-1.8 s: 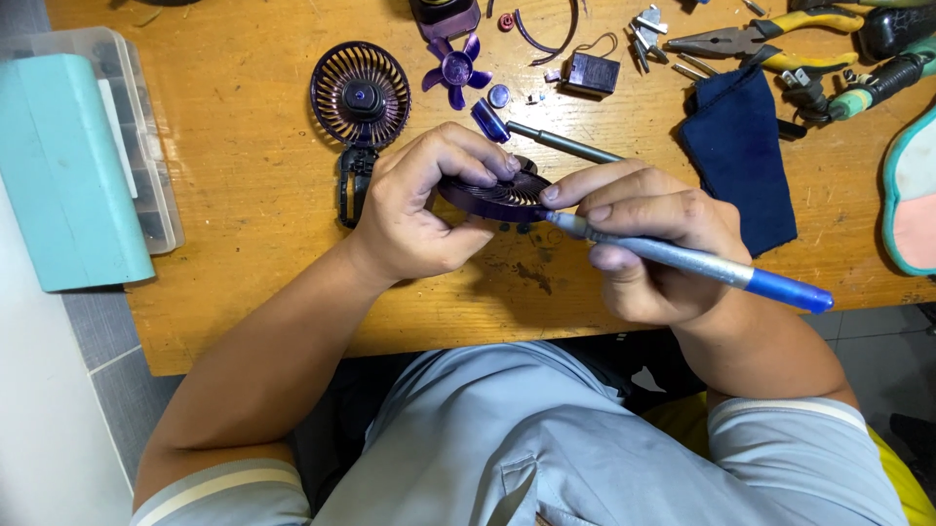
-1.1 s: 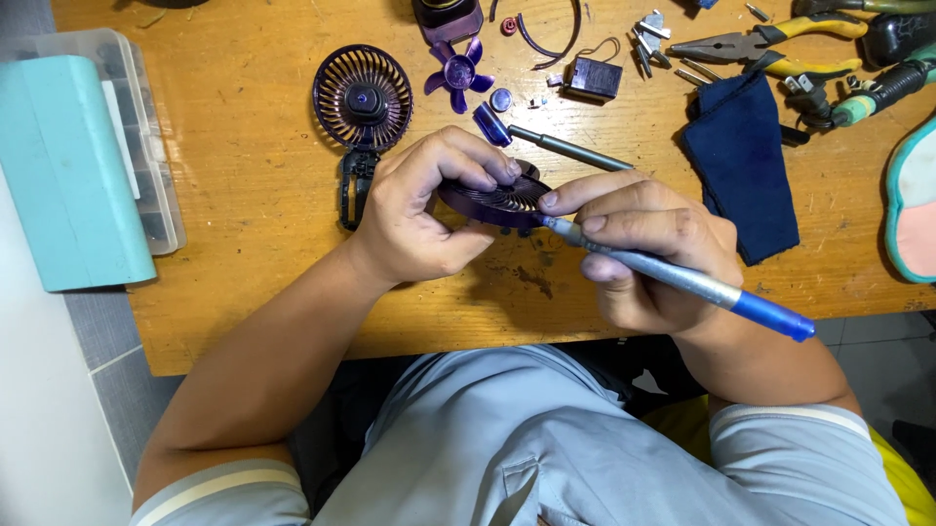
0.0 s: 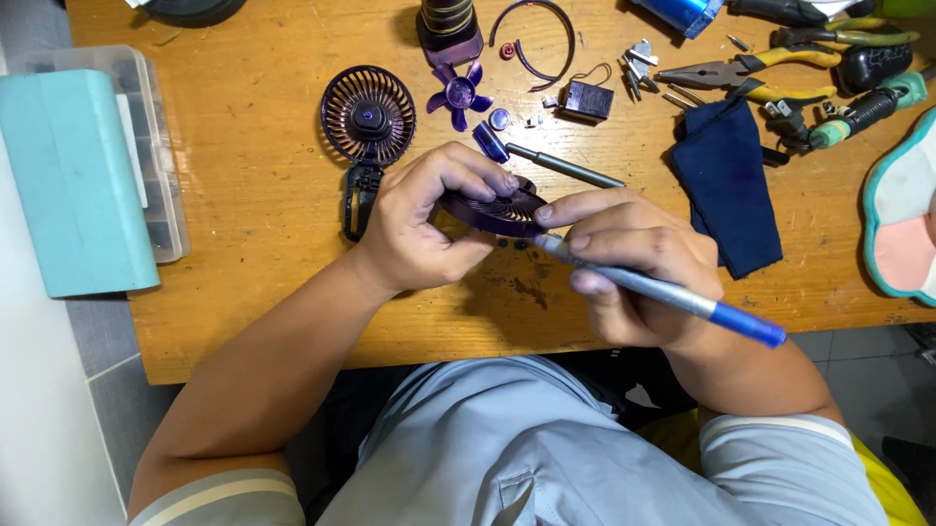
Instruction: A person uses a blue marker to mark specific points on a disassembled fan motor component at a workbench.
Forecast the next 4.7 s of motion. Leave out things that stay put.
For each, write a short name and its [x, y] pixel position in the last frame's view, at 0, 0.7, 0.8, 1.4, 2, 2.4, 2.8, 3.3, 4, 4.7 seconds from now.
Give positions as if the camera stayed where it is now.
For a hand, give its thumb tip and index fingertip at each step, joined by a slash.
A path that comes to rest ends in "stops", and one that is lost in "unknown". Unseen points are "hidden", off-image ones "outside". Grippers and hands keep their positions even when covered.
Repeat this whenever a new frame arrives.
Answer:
blue and silver marker: [661, 291] [664, 279] [670, 274] [651, 289] [660, 281] [667, 276] [671, 274] [666, 277] [627, 237] [675, 263]
left hand: [507, 223]/[484, 198] [505, 221]/[481, 196] [505, 222]/[481, 197] [499, 221]/[481, 193] [506, 217]/[480, 195] [505, 219]/[481, 196] [506, 221]/[482, 196] [508, 222]/[484, 197] [515, 223]/[508, 200] [509, 207]/[522, 196]
right hand: [580, 273]/[578, 253] [583, 271]/[581, 247] [595, 260]/[592, 235] [570, 281]/[569, 259] [581, 268]/[581, 248] [591, 261]/[592, 235] [596, 264]/[593, 238] [590, 264]/[592, 236] [559, 208]/[589, 204] [591, 250]/[594, 228]

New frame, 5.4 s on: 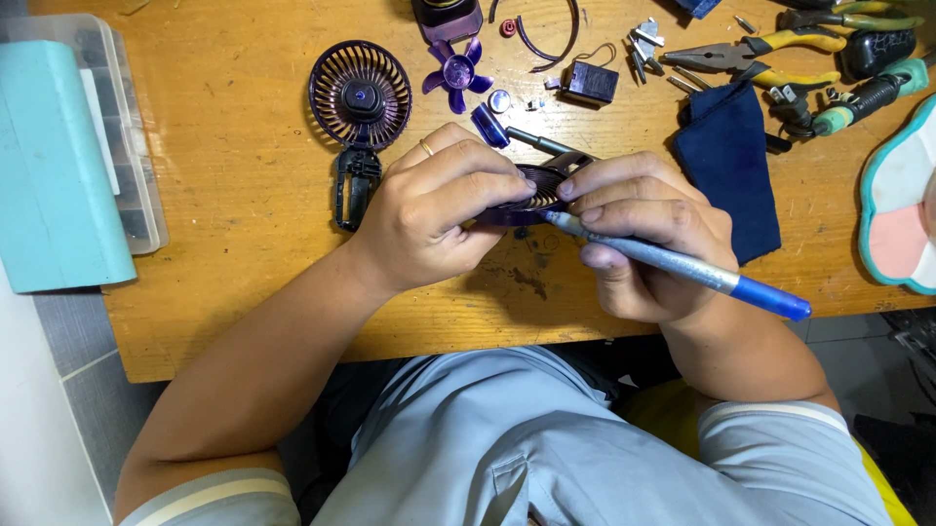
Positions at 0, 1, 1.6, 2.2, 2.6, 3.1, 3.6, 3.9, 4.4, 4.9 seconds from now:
right hand: [588, 247]/[592, 224] [599, 239]/[597, 218] [588, 247]/[588, 230] [583, 256]/[581, 237] [587, 261]/[585, 242] [596, 250]/[592, 226] [589, 251]/[589, 227] [598, 251]/[597, 227] stops

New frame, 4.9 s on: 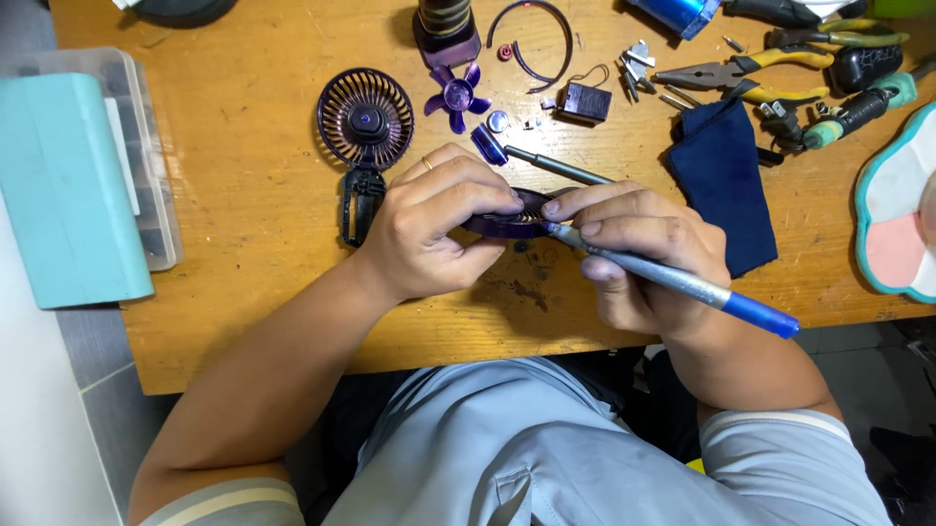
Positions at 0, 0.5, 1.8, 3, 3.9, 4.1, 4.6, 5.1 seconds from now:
right hand: [592, 260]/[590, 238] [588, 259]/[583, 240] [569, 277]/[566, 254] [572, 267]/[574, 246] [591, 253]/[591, 228] [590, 252]/[587, 228] [578, 266]/[577, 245] [581, 253]/[577, 234]

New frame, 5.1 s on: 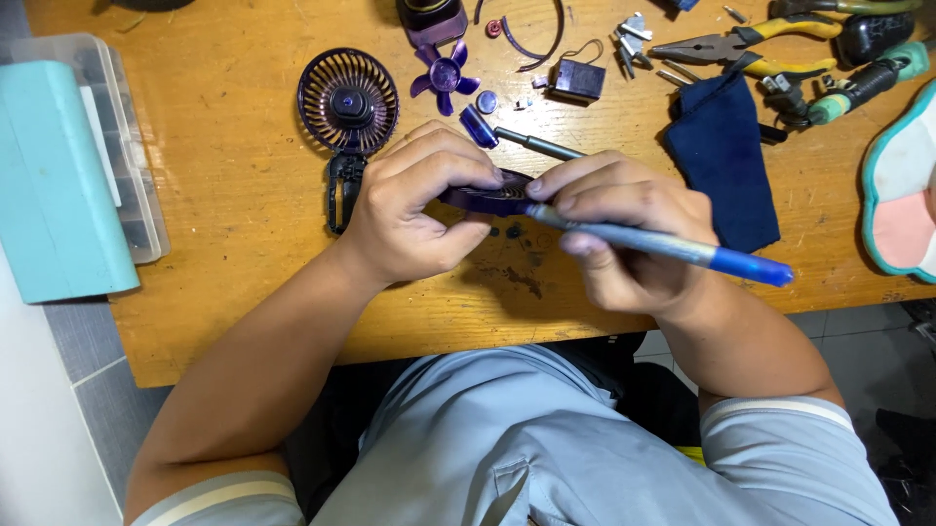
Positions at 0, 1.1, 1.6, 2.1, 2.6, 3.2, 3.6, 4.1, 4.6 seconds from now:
blue and silver marker: [658, 244] [658, 251] [669, 244] [671, 239] [650, 250] [669, 238] [659, 236] [653, 242] [670, 226]
right hand: [567, 235]/[564, 216] [571, 235]/[570, 210] [580, 232]/[579, 206] [574, 234]/[573, 214] [561, 234]/[566, 211] [581, 227]/[580, 204] [572, 226]/[575, 204] [564, 225]/[565, 206] [582, 221]/[577, 199]

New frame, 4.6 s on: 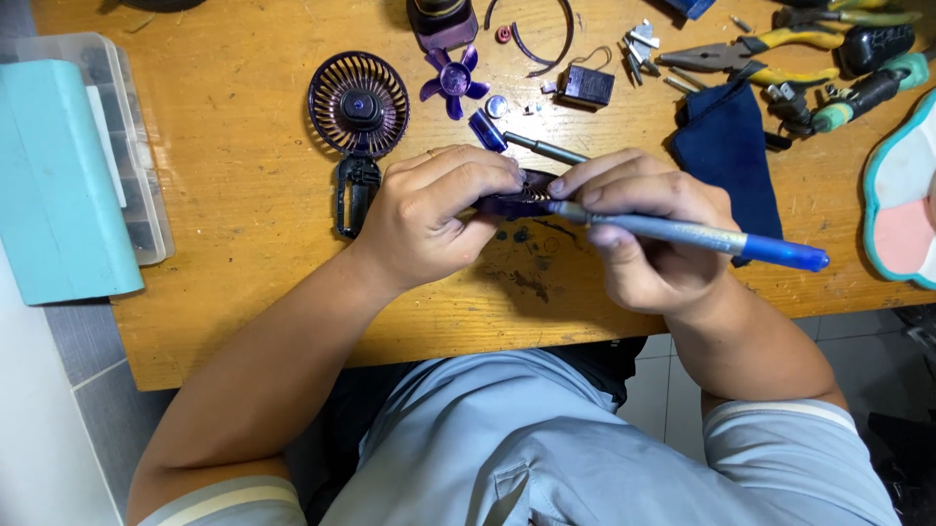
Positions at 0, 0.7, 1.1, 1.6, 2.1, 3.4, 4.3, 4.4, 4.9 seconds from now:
blue and silver marker: [686, 234] [675, 245] [685, 236] [675, 248] [672, 256] [692, 244] [693, 241] [689, 243] [678, 251]
right hand: [598, 227]/[592, 206] [582, 243]/[580, 223] [596, 228]/[591, 209] [585, 234]/[585, 211] [582, 239]/[583, 217] [595, 236]/[593, 216] [598, 230]/[594, 208] [595, 235]/[591, 208] [586, 236]/[588, 213]

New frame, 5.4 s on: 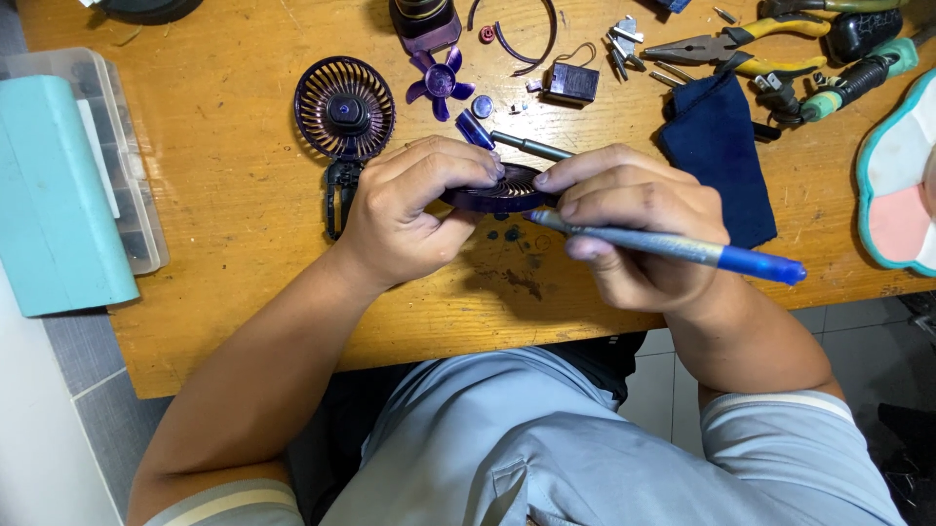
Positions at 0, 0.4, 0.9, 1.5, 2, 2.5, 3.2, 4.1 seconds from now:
blue and silver marker: [667, 244] [676, 236] [674, 230] [663, 242] [677, 235] [664, 243] [670, 239] [678, 225]
right hand: [570, 240]/[571, 219] [578, 227]/[578, 205] [579, 221]/[581, 199] [567, 230]/[572, 211] [578, 228]/[578, 209] [569, 235]/[572, 218] [575, 229]/[577, 208] [585, 218]/[586, 196]

